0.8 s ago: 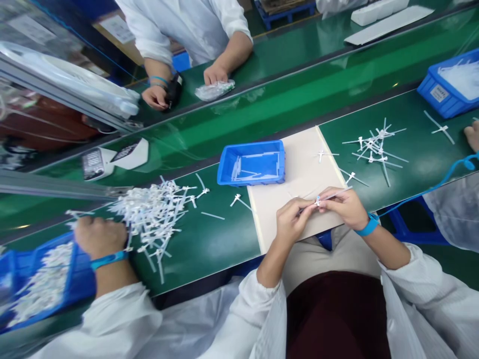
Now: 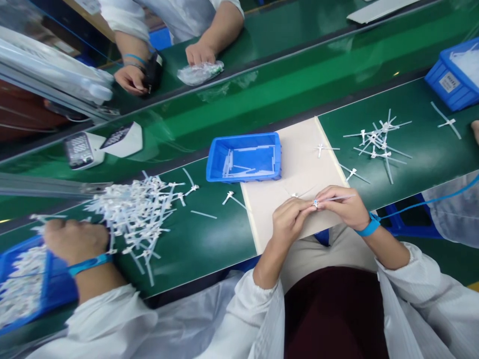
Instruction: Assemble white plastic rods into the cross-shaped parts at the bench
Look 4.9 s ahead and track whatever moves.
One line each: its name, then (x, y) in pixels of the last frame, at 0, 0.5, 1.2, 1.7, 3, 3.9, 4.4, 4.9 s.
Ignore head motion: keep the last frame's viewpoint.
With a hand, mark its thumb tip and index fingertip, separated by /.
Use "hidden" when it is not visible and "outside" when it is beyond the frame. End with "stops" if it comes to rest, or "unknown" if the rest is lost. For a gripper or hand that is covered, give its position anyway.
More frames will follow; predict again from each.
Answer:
white plastic cross-shaped part with rods: (316, 203) (315, 199) (314, 202) (316, 200) (380, 144) hidden hidden hidden
white plastic cross-shaped part with rods: (294, 195) hidden hidden hidden (296, 209) (299, 205) (316, 192) (318, 195)
thin white plastic rod: hidden hidden hidden hidden hidden (285, 210) (294, 216) (298, 216)
left hand: (313, 208)/(317, 207) (310, 201)/(310, 198) (313, 205)/(312, 208) (312, 201)/(312, 200) (292, 197)/(297, 194) (278, 207)/(277, 202) (286, 216)/(287, 215) (291, 220)/(291, 221)
right hand: (316, 207)/(316, 204) (317, 201)/(315, 198) (314, 204)/(315, 205) (315, 203)/(315, 199) (386, 144)/(382, 141) (300, 208)/(297, 207) (315, 195)/(317, 193) (316, 197)/(316, 193)

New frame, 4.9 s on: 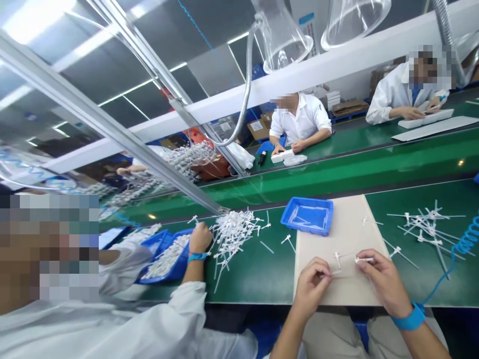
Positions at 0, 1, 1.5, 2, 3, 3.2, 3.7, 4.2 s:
white plastic cross-shaped part with rods: (358, 260) (339, 269) (336, 271) (341, 274) (343, 266) (343, 269) stops
left hand: (331, 275)/(330, 279) (332, 272)/(340, 271) (334, 271)/(338, 274) unknown
right hand: (356, 260)/(356, 258) (341, 273)/(339, 269) (345, 271)/(336, 271) (338, 276)/(337, 269) (343, 269)/(344, 266) stops

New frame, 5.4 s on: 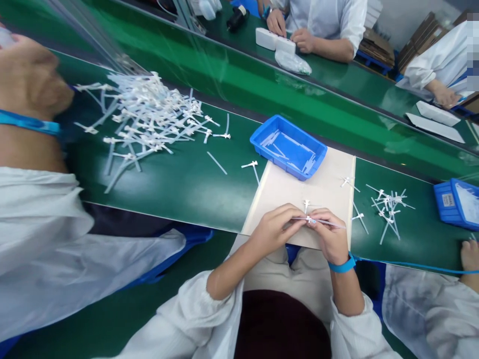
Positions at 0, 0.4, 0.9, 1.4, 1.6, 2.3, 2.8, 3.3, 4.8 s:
white plastic cross-shaped part with rods: (308, 219) (308, 223) (307, 221) (308, 219) (307, 222) (309, 227) (321, 234) hidden hidden
white plastic cross-shaped part with rods: (306, 203) (306, 203) (306, 203) (306, 203) (306, 203) (306, 203) (306, 203) (303, 206) (316, 217)
left hand: (305, 222)/(308, 221) (303, 224)/(308, 225) (304, 223)/(309, 224) (303, 220)/(306, 221) (303, 222)/(306, 223) (303, 227)/(309, 228) (300, 225)/(307, 220) (302, 219)/(309, 213) (295, 167)/(293, 171)
right hand: (309, 223)/(310, 219) (307, 225)/(308, 222) (307, 224)/(309, 221) (309, 221)/(310, 217) (307, 225)/(309, 222) (306, 235)/(310, 232) (326, 234)/(323, 232) (415, 234)/(433, 234) (320, 217)/(315, 215)

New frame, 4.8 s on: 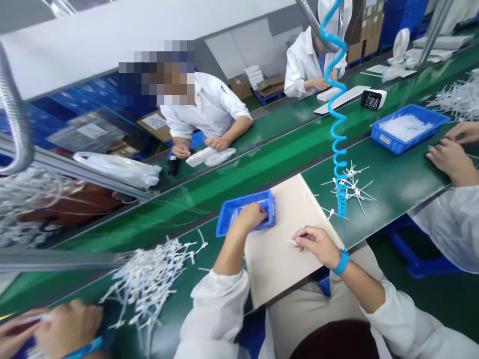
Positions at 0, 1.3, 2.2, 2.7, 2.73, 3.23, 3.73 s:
left hand: (264, 216)/(264, 221) (288, 247)/(290, 248) (290, 247)/(294, 247) (290, 248)/(293, 251) (290, 248)/(293, 251) (290, 250)/(294, 252) (289, 246)/(292, 246)
right hand: (294, 241)/(295, 241) (293, 245)/(294, 242) (293, 247)/(294, 242) (293, 249)/(294, 246) (293, 249)/(294, 247) (292, 252)/(293, 249) (292, 244)/(294, 241)

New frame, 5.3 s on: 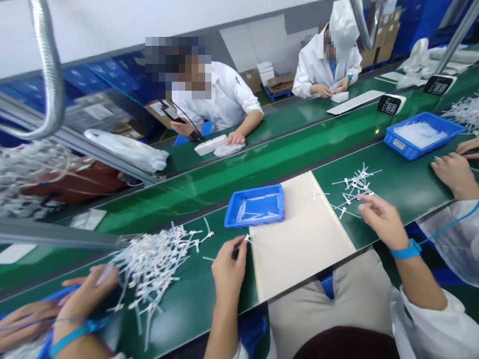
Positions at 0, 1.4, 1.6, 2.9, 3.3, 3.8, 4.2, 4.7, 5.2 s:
white plastic cross-shaped part with rods: (247, 238) (308, 232) stops

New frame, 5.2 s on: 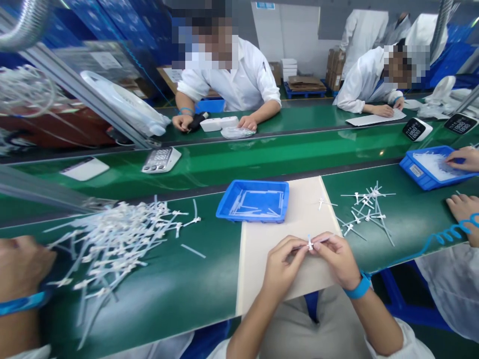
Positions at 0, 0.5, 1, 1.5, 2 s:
left hand: (307, 247)/(311, 251) (306, 249)/(311, 253) (307, 244)/(309, 243) stops

